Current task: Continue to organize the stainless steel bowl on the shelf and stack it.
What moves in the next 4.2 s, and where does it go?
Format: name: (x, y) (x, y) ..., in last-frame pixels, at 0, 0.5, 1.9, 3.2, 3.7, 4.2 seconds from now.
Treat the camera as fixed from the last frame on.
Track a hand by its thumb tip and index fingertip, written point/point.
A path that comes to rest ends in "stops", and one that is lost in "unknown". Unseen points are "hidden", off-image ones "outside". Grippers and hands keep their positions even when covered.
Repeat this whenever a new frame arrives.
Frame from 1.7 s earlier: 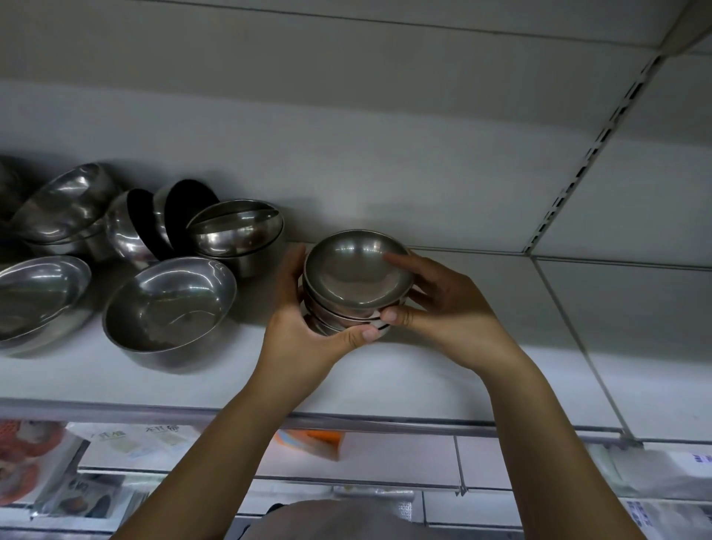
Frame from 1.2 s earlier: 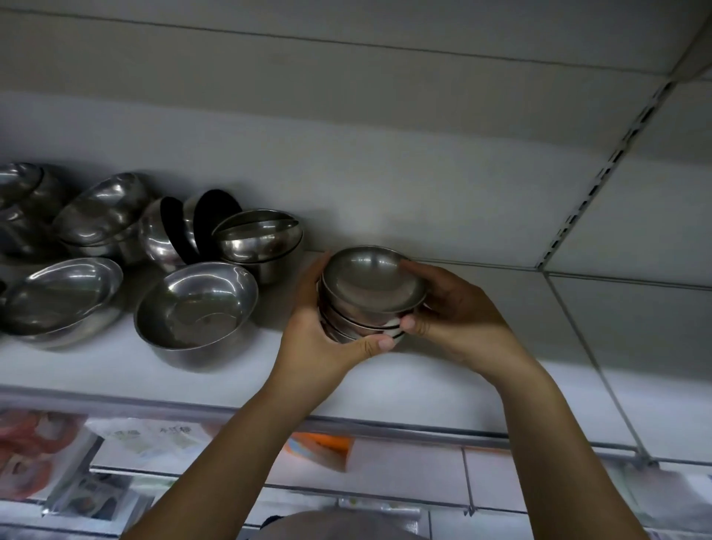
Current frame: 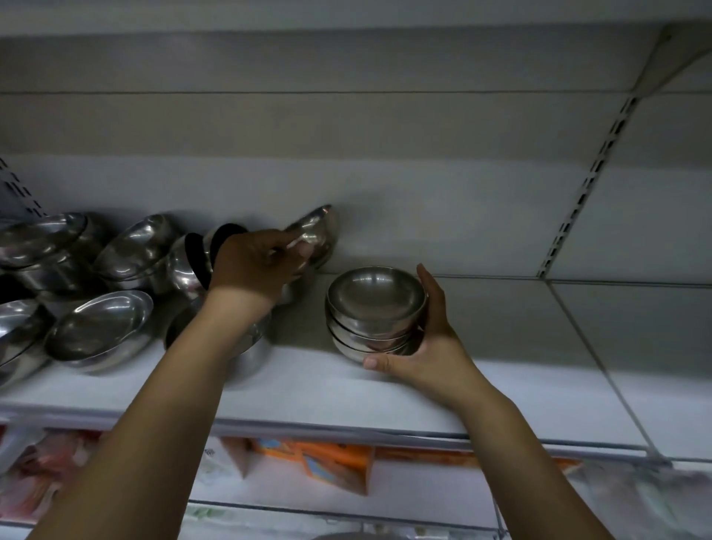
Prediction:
stack of small steel bowls: (373, 343) (377, 343) (351, 315) (340, 311) stops
small shallow steel bowl: (376, 301) (387, 312) (354, 299) (345, 297) stops
small shallow steel bowl: (310, 236) (368, 268) (354, 263) (346, 262) (345, 263) (344, 282)
small shallow steel bowl: (226, 237) (226, 237) (224, 249) (212, 217) (283, 202) (328, 231)
left hand: (305, 249)/(305, 247) (368, 299)/(370, 293) (216, 234)/(201, 249) (195, 180)/(192, 207) (240, 177)/(259, 201) (299, 199)/(284, 240)
right hand: (366, 369)/(417, 265) (369, 363)/(426, 267) (339, 331)/(391, 246) (331, 330)/(379, 250) (318, 324)/(390, 248) (352, 293)/(394, 248)

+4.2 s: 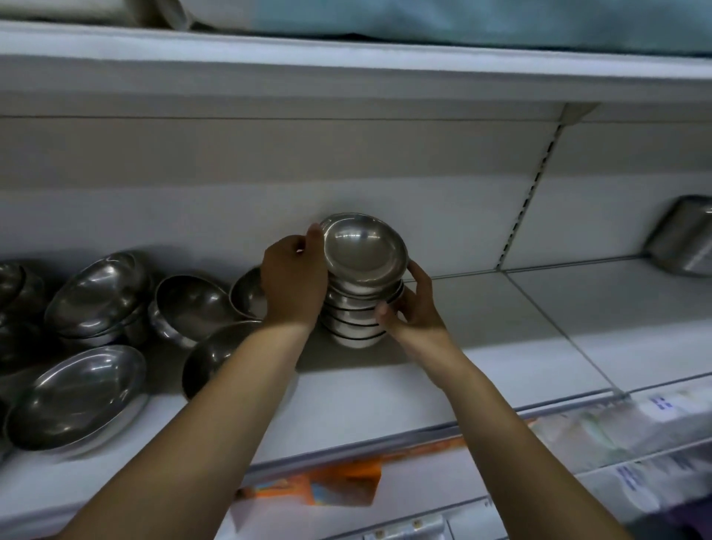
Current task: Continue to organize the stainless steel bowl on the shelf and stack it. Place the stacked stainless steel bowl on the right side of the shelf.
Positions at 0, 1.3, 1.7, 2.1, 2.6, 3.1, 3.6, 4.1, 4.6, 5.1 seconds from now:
stack of small steel bowls: (357, 330) (385, 337) (493, 361) (699, 400) outside outside outside outside outside outside
small shallow steel bowl: (358, 314) (389, 320) (503, 344) outside outside outside outside outside outside outside
small shallow steel bowl: (360, 298) (389, 304) (508, 328) outside outside outside outside outside outside outside
small shallow steel bowl: (362, 253) (387, 263) (513, 281) outside outside outside outside outside outside outside
left hand: (315, 224)/(309, 266) (372, 267)/(354, 248) (486, 298)/(463, 271) outside/(652, 292) outside outside outside outside outside outside
right hand: (372, 308)/(402, 261) (426, 271)/(419, 259) (553, 293)/(530, 283) outside outside outside outside outside outside outside

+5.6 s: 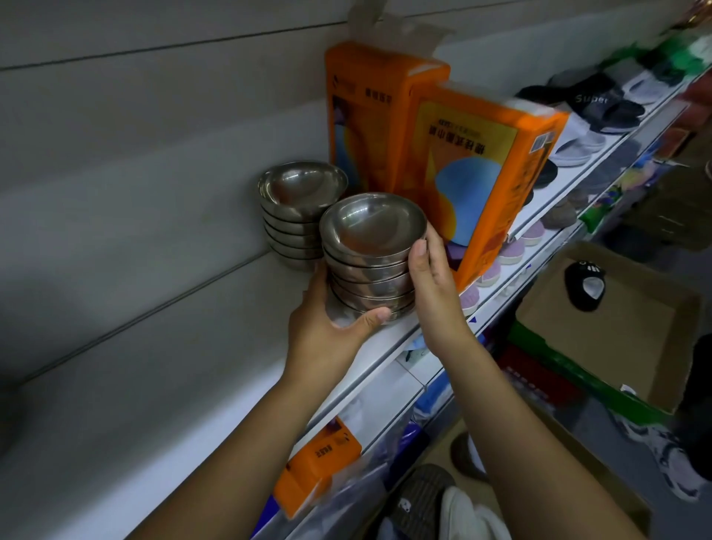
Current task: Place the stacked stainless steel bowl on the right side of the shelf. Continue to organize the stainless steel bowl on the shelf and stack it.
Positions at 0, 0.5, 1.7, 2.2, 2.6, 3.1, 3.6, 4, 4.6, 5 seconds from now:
left hand: (394, 309)/(341, 252) (390, 308)/(342, 255) (265, 371)/(229, 324) outside unknown
right hand: (414, 240)/(411, 212) (413, 245)/(416, 221) (383, 326)/(411, 289) outside unknown

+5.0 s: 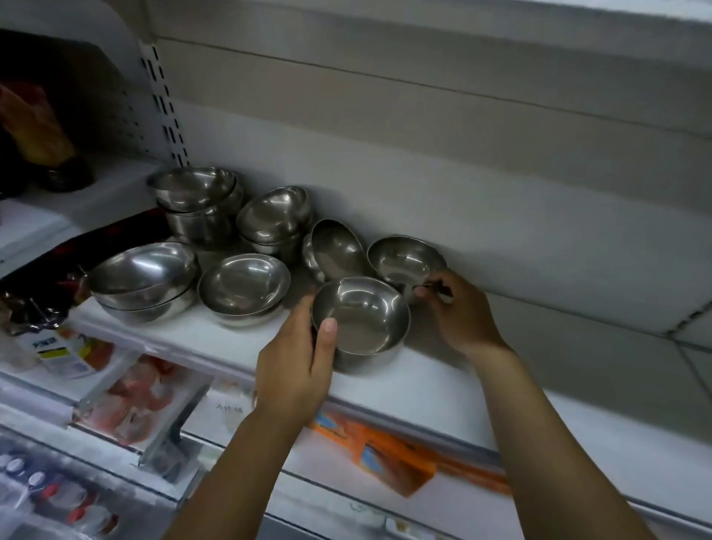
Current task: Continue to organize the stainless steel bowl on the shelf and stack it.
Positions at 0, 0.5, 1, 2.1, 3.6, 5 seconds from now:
deep steel bowl: (360, 321) (362, 323) (363, 355) (369, 348) (377, 330) (379, 334)
deep steel bowl: (406, 265) (403, 248) (364, 302) (374, 293) (399, 290) (393, 287)
small shallow steel bowl: (274, 213) (274, 213) (274, 213) (274, 213) (324, 185) (481, 294)
small shallow steel bowl: hidden hidden hidden hidden (233, 212) (280, 217)
left hand: (330, 318)/(319, 291) (328, 318)/(315, 286) (316, 318)/(314, 289) (336, 318)/(333, 319) (319, 215)/(308, 217) (299, 236)/(294, 235)
right hand: (417, 291)/(421, 288) (423, 287)/(425, 281) (391, 331)/(392, 320) (371, 356)/(413, 280) (344, 324)/(448, 276) (456, 315)/(516, 305)

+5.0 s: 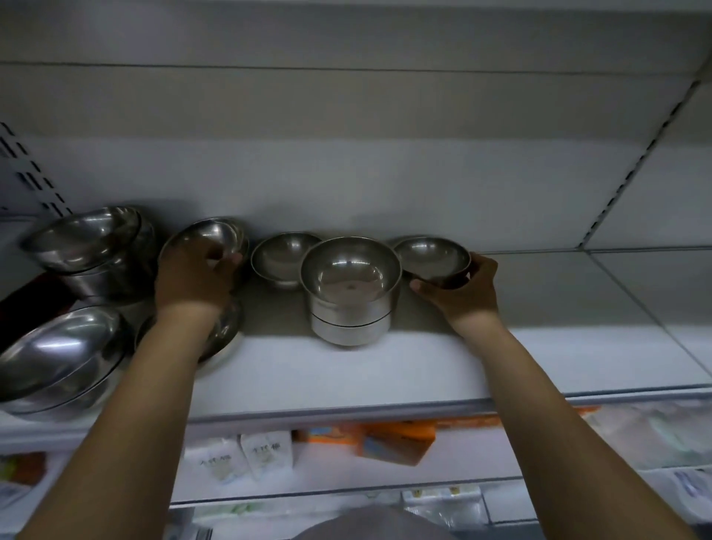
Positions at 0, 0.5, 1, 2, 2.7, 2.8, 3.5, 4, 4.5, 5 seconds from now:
deep steel bowl: (350, 328) (350, 328) (350, 328) (350, 324) (339, 331) (335, 339) (242, 380) outside outside (94, 371)
deep steel bowl: (350, 278) (350, 278) (350, 278) (342, 275) (329, 282) (324, 288) (194, 332) outside outside (45, 308)
small shallow steel bowl: (207, 243) (206, 245) (241, 194) (461, 297) (443, 310) (446, 308) (499, 305) stops
deep steel bowl: (209, 260) (209, 260) (209, 260) (209, 260) (209, 260) (209, 260) (209, 260) (209, 260) (189, 262) (183, 186)
left hand: (235, 256)/(229, 257) (232, 260)/(228, 260) (249, 210)/(250, 201) (414, 301)/(314, 270) (390, 324)/(310, 295) (384, 332)/(302, 295) (242, 408)/(168, 369) outside outside (58, 395)/outside
right hand: (415, 287)/(462, 260) (424, 266)/(480, 243) (400, 231)/(436, 200) (475, 331)/(514, 273) (470, 365)/(503, 282) (467, 352)/(509, 271) (267, 250)/(263, 253) (168, 287)/(203, 288) (182, 263)/(194, 273) (214, 189)/(206, 197)

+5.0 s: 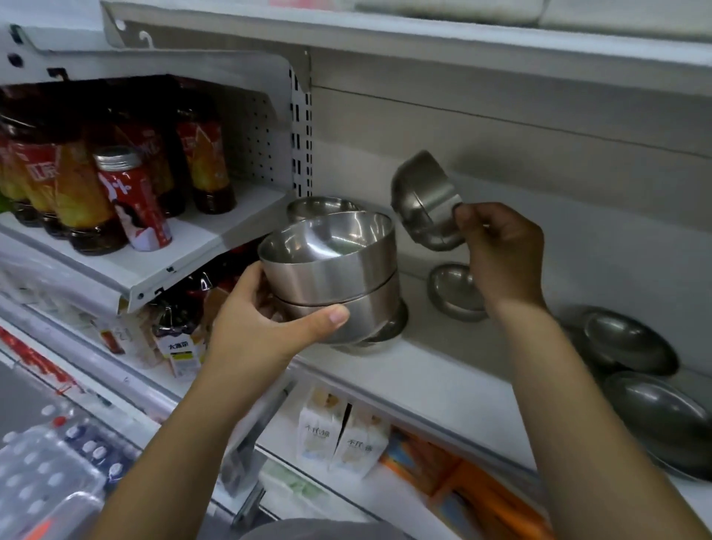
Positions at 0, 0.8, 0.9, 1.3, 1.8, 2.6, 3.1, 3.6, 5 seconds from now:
deep steel bowl: (345, 314) (470, 368) (473, 371) (481, 391) (498, 399) (495, 390) stops
deep steel bowl: (329, 257) (481, 335) (482, 340) (488, 369) (498, 370) (521, 378) stops
deep steel bowl: (427, 202) (505, 273) (505, 287) (518, 322) (521, 319) (536, 325) stops
small shallow steel bowl: (323, 208) (323, 208) (323, 208) (323, 208) (323, 208) (323, 208) (325, 210) (293, 189) (339, 202)
small shallow steel bowl: hidden hidden hidden hidden hidden (335, 238) (335, 238) (333, 223) (394, 265)
left hand: (346, 320)/(303, 260) (493, 394)/(452, 296) (496, 397)/(454, 298) (509, 417)/(470, 315) (520, 414)/(472, 316) (305, 225)/(303, 209) (305, 223)/(303, 217) (277, 209)/(274, 206) (324, 223)/(321, 214)
right hand: (460, 211)/(456, 216) (558, 307)/(561, 303) (560, 317)/(560, 314) (568, 362)/(564, 358) (548, 342)/(570, 297) (367, 252)/(374, 243) (353, 238)/(358, 230) (340, 237)/(349, 232) (386, 278)/(400, 272)

